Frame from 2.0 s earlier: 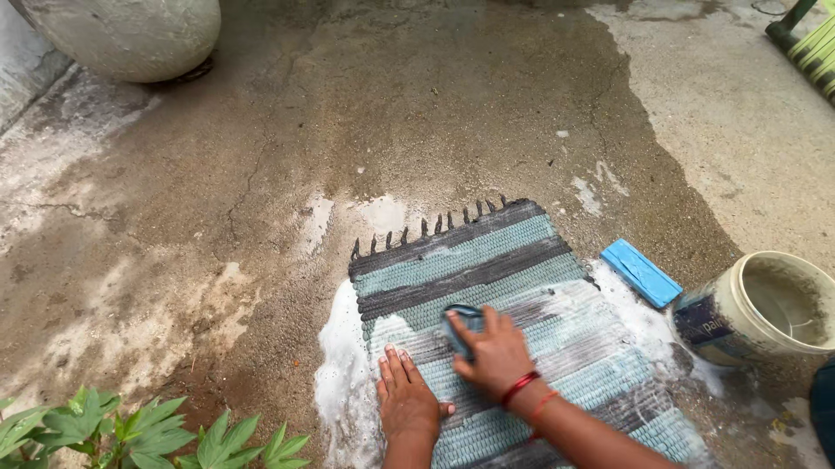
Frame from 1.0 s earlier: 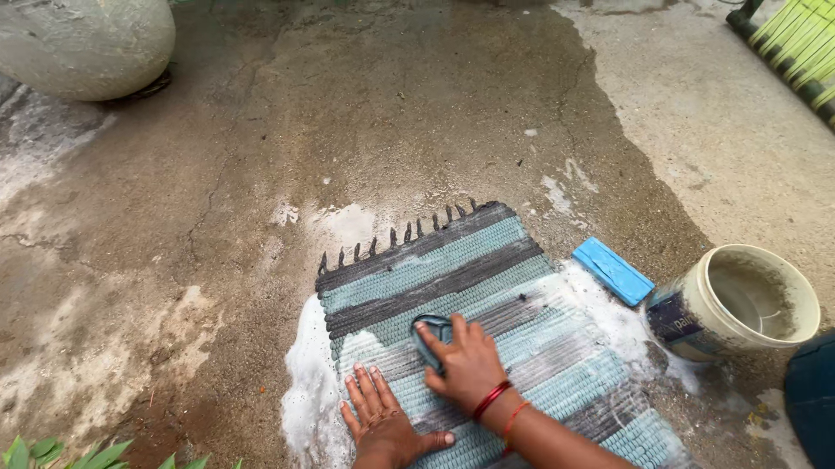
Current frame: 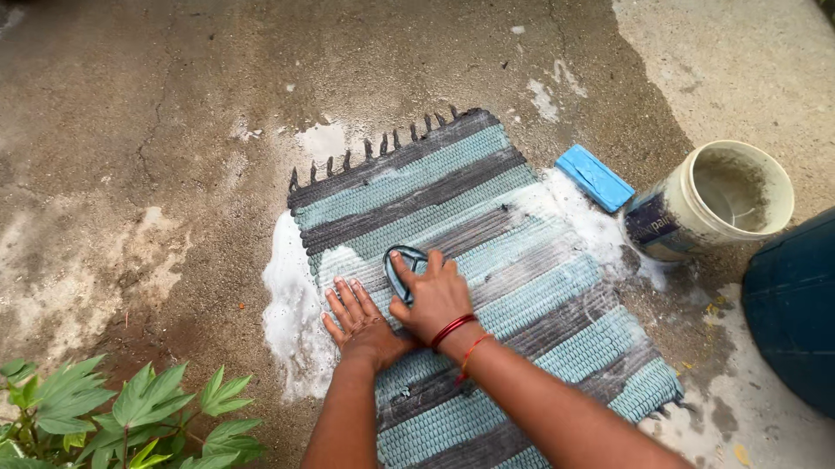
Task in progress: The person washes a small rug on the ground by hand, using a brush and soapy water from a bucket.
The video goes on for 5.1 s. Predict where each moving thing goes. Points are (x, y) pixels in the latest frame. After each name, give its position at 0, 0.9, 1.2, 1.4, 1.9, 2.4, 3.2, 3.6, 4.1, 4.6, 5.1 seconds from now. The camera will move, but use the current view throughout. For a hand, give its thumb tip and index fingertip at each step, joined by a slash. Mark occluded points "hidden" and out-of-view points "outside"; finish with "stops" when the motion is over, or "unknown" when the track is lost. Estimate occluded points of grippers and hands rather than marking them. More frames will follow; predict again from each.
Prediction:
dark teal scrub brush: (410, 275) (470, 290) (477, 287) (445, 308) (412, 306) (422, 317) (573, 252) (487, 282) (409, 314) (432, 293) (541, 229)
left hand: (431, 337)/(353, 284) (484, 446)/(396, 351) (483, 443)/(396, 349) (483, 444)/(397, 353) (474, 435)/(406, 353) (484, 438)/(402, 351) (472, 421)/(404, 351) (422, 395)/(405, 345) (426, 372)/(402, 339) (415, 383)/(400, 346) (409, 393)/(400, 347)
right hand: (410, 297)/(411, 253) (458, 323)/(454, 270) (455, 316)/(468, 265) (439, 332)/(435, 282) (407, 340)/(406, 288) (425, 344)/(424, 290) (541, 284)/(547, 242) (475, 313)/(471, 263) (421, 338)/(410, 289) (429, 321)/(425, 273) (520, 252)/(531, 213)

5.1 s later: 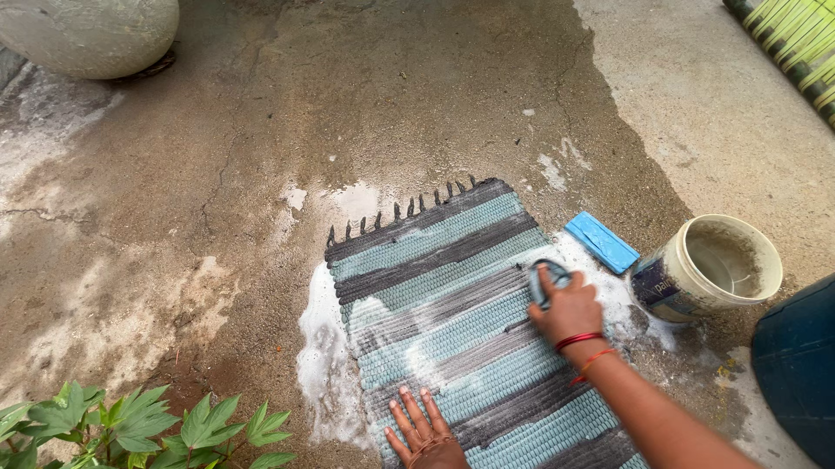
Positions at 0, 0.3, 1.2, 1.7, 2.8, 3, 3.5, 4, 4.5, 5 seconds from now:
dark teal scrub brush: (551, 285) (531, 317) (505, 366) (480, 378) (431, 366) (570, 296) (505, 319) (440, 350) (419, 364) (482, 329)
left hand: (428, 440)/(420, 394) outside/(420, 394) outside/(421, 393) outside/(419, 398) outside/(429, 400) outside/(416, 397) outside/(417, 399) outside/(419, 400) outside/(426, 398) (434, 437)/(424, 391)
right hand: (532, 306)/(541, 271) (518, 345)/(514, 299) (508, 386)/(505, 337) (480, 399)/(478, 347) (433, 387)/(432, 342) (537, 324)/(543, 287) (493, 347)/(491, 304) (442, 371)/(440, 328) (424, 385)/(423, 339) (479, 356)/(480, 313)

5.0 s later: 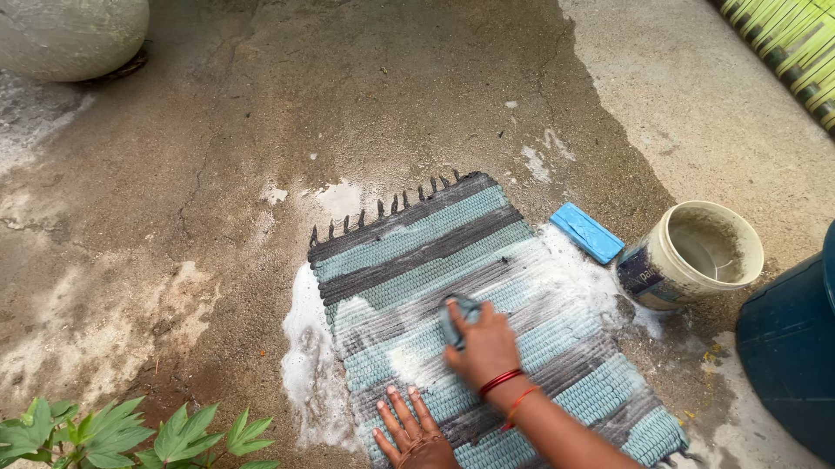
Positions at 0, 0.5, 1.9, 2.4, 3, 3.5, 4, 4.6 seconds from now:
dark teal scrub brush: (463, 322) (523, 294) (404, 350) (349, 371) (363, 394) (481, 292) (531, 351) (530, 352)
left hand: (418, 431)/(407, 386) (421, 429)/(413, 390) (464, 468)/(404, 403) (365, 430)/(341, 417) (371, 445)/(348, 438) (431, 417)/(389, 372) (464, 416)/(427, 390) (482, 415)/(440, 367)
right hand: (460, 348)/(461, 306) (509, 317)/(512, 278) (403, 379)/(396, 333) (359, 397)/(354, 349) (358, 428)/(353, 375) (469, 339)/(455, 277) (521, 407)/(505, 321) (516, 393)/(511, 328)

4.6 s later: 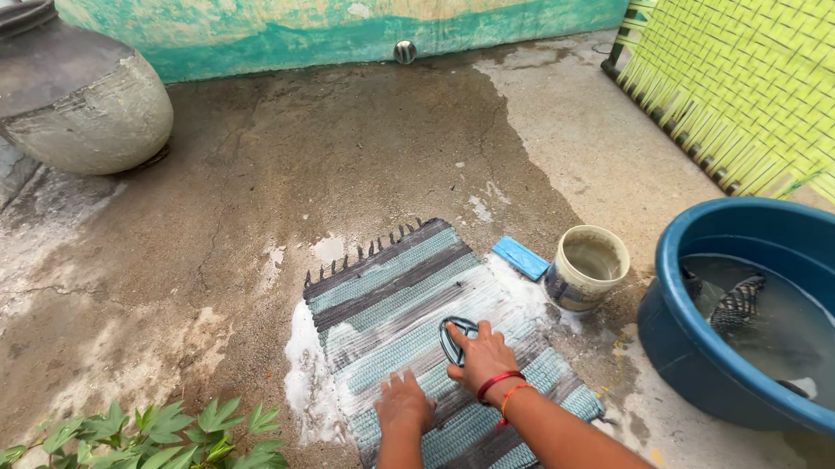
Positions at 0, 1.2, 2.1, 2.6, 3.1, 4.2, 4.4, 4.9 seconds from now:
dark teal scrub brush: (461, 343) (432, 368) (422, 376) (411, 369) (389, 375) (380, 362) (331, 392) (328, 388)
left hand: (437, 404)/(405, 372) (421, 438)/(377, 408) (424, 434)/(378, 408) (438, 376)/(407, 345) (416, 380)/(391, 354) (402, 368)/(384, 341) (362, 385)/(338, 361) (363, 382)/(340, 356)
right hand: (451, 372)/(448, 327) (421, 388)/(424, 353) (427, 367)/(430, 338) (468, 354)/(475, 324) stops

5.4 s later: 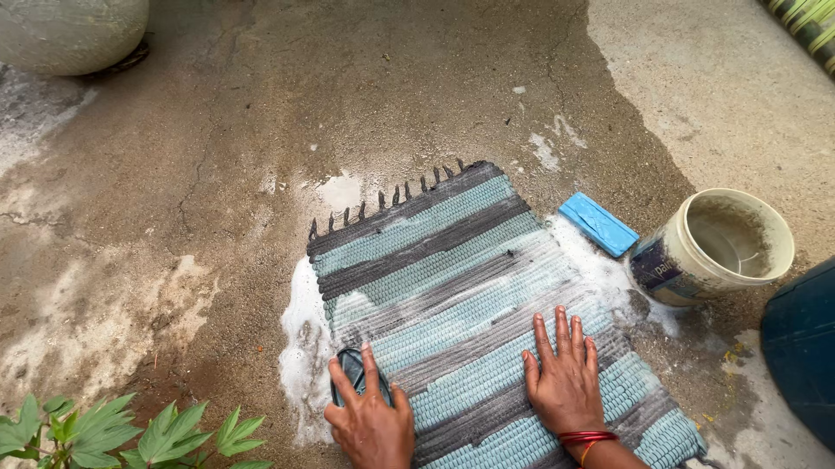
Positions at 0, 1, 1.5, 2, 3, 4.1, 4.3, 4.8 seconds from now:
dark teal scrub brush: (357, 380) (388, 357) (476, 315) (413, 327) (387, 333) (356, 341) (372, 433) (360, 355)
left hand: (397, 382)/(370, 342) (425, 364)/(402, 321) (505, 337)/(486, 296) (433, 328)/(413, 310) outside/(444, 420) outside/(457, 427) stops
right hand: (527, 353)/(540, 314) (526, 353)/(536, 312) (514, 362)/(535, 315) (516, 343)/(531, 307) (386, 362)/(362, 301) (353, 383)/(316, 345) (371, 452)/(313, 434) (355, 404)/(310, 363)

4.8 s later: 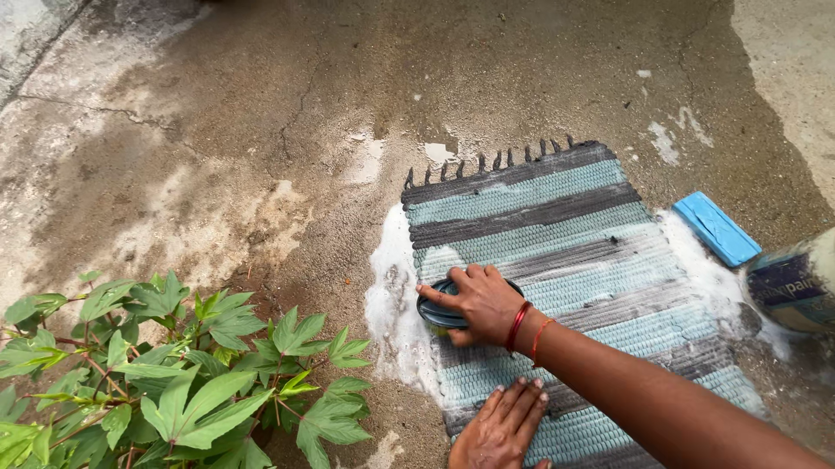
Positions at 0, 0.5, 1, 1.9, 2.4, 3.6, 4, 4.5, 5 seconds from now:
dark teal scrub brush: (461, 305) (459, 316) (464, 378) (460, 291) (457, 340) (468, 355) (466, 343) (470, 310) (472, 387)
left hand: (543, 458)/(533, 395) (538, 460)/(528, 397) (533, 445)/(526, 389) (523, 433)/(536, 401) (532, 445)/(533, 401) outside/(540, 399) outside/(537, 400) outside/(541, 401) (545, 466)/(534, 401)
right hand: (448, 349)/(413, 302) (458, 356)/(419, 317) (458, 392)/(409, 350) (449, 339)/(416, 296) (454, 367)/(416, 321) (461, 379)/(421, 331) (464, 376)/(423, 332) (454, 346)/(424, 298) (469, 408)/(415, 369)

